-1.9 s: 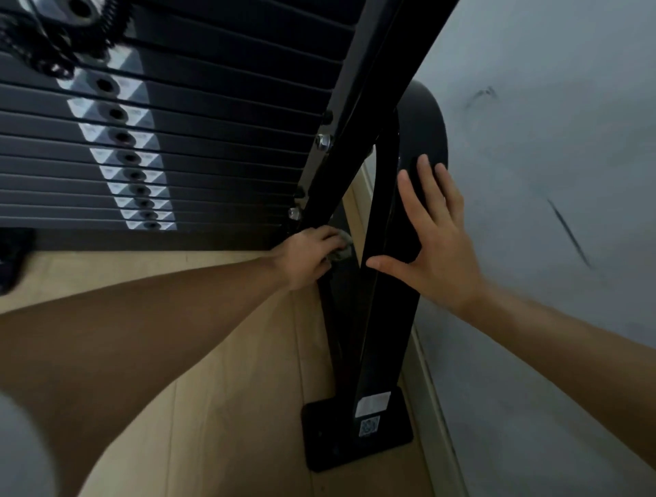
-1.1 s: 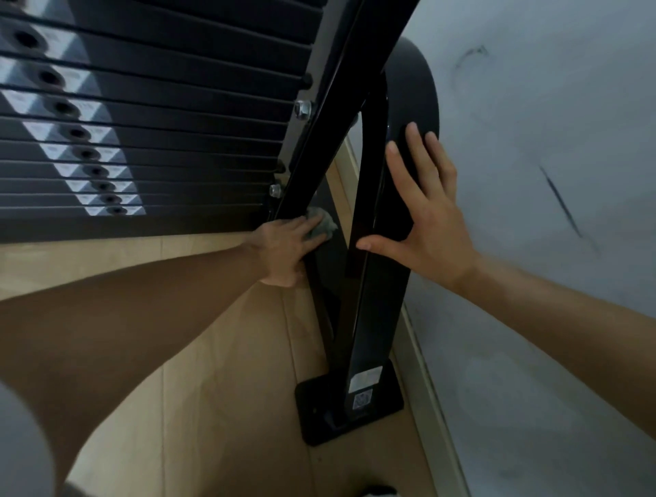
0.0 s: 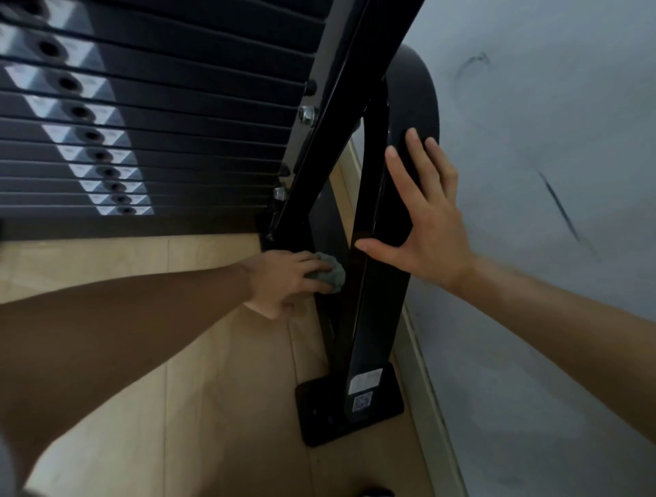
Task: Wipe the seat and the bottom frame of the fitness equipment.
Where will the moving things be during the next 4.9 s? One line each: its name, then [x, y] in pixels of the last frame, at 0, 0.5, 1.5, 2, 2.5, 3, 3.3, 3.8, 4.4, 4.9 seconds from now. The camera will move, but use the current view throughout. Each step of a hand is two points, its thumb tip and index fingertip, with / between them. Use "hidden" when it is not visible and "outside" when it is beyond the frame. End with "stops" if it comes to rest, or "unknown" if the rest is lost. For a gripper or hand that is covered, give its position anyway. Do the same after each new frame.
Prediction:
grey-green cleaning cloth: [329, 273] [331, 273] [307, 267] [314, 297] [325, 293] [335, 347] [322, 290] [311, 257] [303, 214] [330, 172]
left hand: [295, 310]/[334, 282] [315, 308]/[334, 283] [305, 243]/[307, 242] [303, 261]/[316, 280] [316, 255]/[322, 272] [329, 323]/[333, 326] [316, 269]/[316, 273] [304, 254]/[295, 249] [301, 208]/[297, 206] [322, 152]/[325, 162]

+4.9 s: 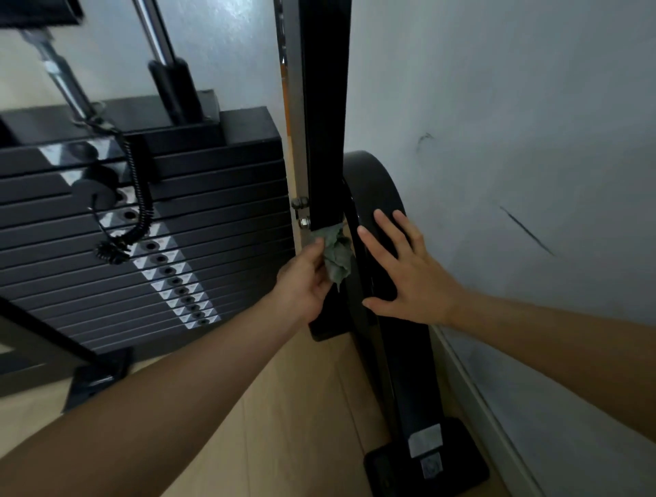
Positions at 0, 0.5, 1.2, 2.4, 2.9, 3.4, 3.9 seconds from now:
grey-green cleaning cloth: [335, 254] [334, 272] [333, 302] [336, 186] [338, 174] [319, 135] [332, 113]
left hand: [323, 243]/[331, 247] [334, 273]/[327, 265] [328, 306]/[333, 286] [320, 142]/[312, 163] [278, 113]/[269, 117] [280, 101]/[265, 64] [312, 113]/[288, 59]
right hand: [363, 302]/[364, 226] [363, 302]/[364, 226] [364, 301]/[364, 227] [348, 170]/[343, 168] [392, 144]/[392, 138] [343, 122]/[351, 90] [342, 118]/[340, 63]

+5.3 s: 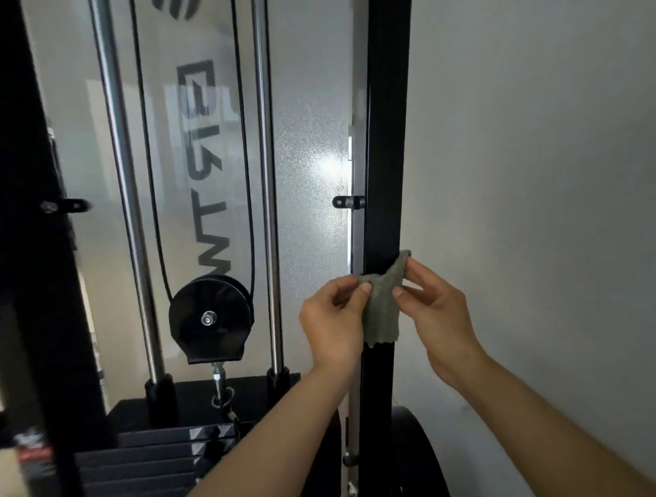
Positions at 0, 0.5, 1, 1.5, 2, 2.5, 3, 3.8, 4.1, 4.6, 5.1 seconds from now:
grey-green cleaning cloth: [382, 302] [377, 337] [376, 255] [384, 200] [385, 94] [367, 115] [338, 133] [348, 120] [346, 110] [350, 31] outside
left hand: [364, 287]/[359, 277] [358, 330]/[354, 310] [360, 255]/[352, 225] [363, 202]/[359, 174] [363, 77]/[364, 64] [348, 87]/[357, 79] [325, 109]/[317, 108] [345, 116]/[355, 104] [342, 114]/[352, 97] [343, 29]/[355, 15] outside
right hand: [394, 289]/[398, 255] [393, 340]/[390, 311] [391, 255]/[403, 216] [392, 181]/[404, 143] [398, 76]/[411, 38] [384, 113]/[370, 79] [380, 97]/[409, 46] [381, 128]/[409, 34] [381, 105]/[401, 51] outside outside

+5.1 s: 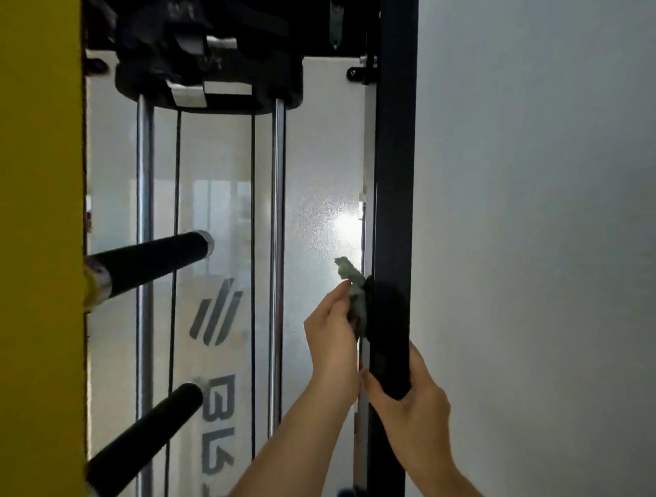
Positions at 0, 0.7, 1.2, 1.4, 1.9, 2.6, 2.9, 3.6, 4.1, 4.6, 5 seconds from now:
grey-green cleaning cloth: [355, 294] [358, 273] [360, 194] [362, 124] [360, 202] [368, 168] [377, 48] outside [392, 10] outside [398, 11]
left hand: [354, 296]/[358, 283] [352, 280]/[367, 263] [353, 203]/[363, 197] [352, 128]/[359, 124] [359, 195]/[369, 193] [369, 155]/[367, 157] [386, 31]/[384, 41] outside [377, 2]/outside outside outside
right hand: [357, 373]/[393, 328] [365, 366]/[393, 347] [375, 222]/[403, 216] [375, 151]/[394, 142] [395, 196]/[406, 168] [402, 203]/[403, 184] [391, 18]/[391, 27] outside [409, 11]/outside outside [404, 10]/outside

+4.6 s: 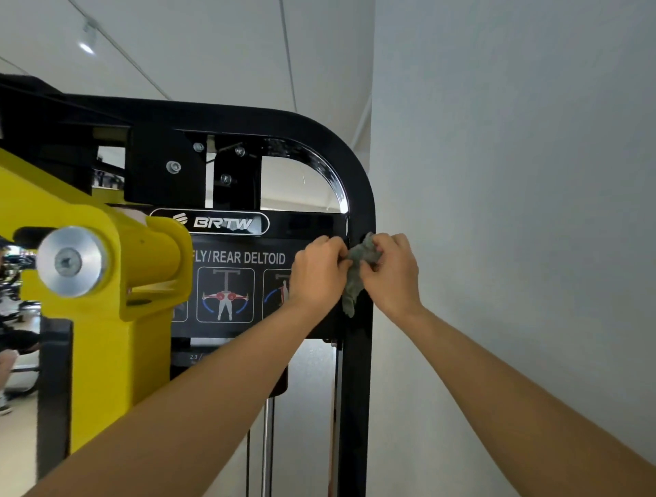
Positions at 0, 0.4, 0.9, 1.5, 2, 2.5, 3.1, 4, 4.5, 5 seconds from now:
grey-green cleaning cloth: [357, 266] [357, 358] outside outside outside outside hidden hidden hidden hidden
left hand: [348, 258]/[343, 256] [346, 342]/[344, 340] outside outside outside outside unknown
right hand: [365, 262]/[368, 249] [362, 351]/[370, 352] outside outside outside outside outside unknown

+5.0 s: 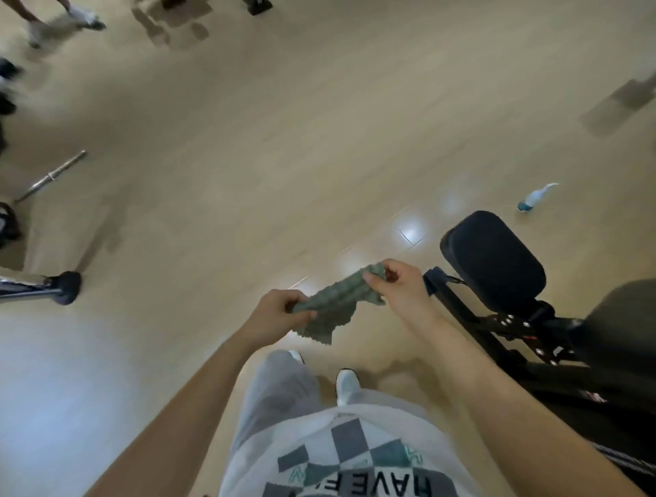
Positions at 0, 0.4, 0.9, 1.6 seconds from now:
grey-green cleaning cloth: [336, 300] [331, 174] [384, 61] [493, 40]
left hand: [314, 316]/[311, 315] [304, 162]/[308, 164] [390, 52]/[389, 60] [496, 22]/[495, 27]
right hand: [366, 275]/[370, 282] [368, 180]/[368, 181] [386, 66]/[397, 57] [498, 59]/[500, 58]

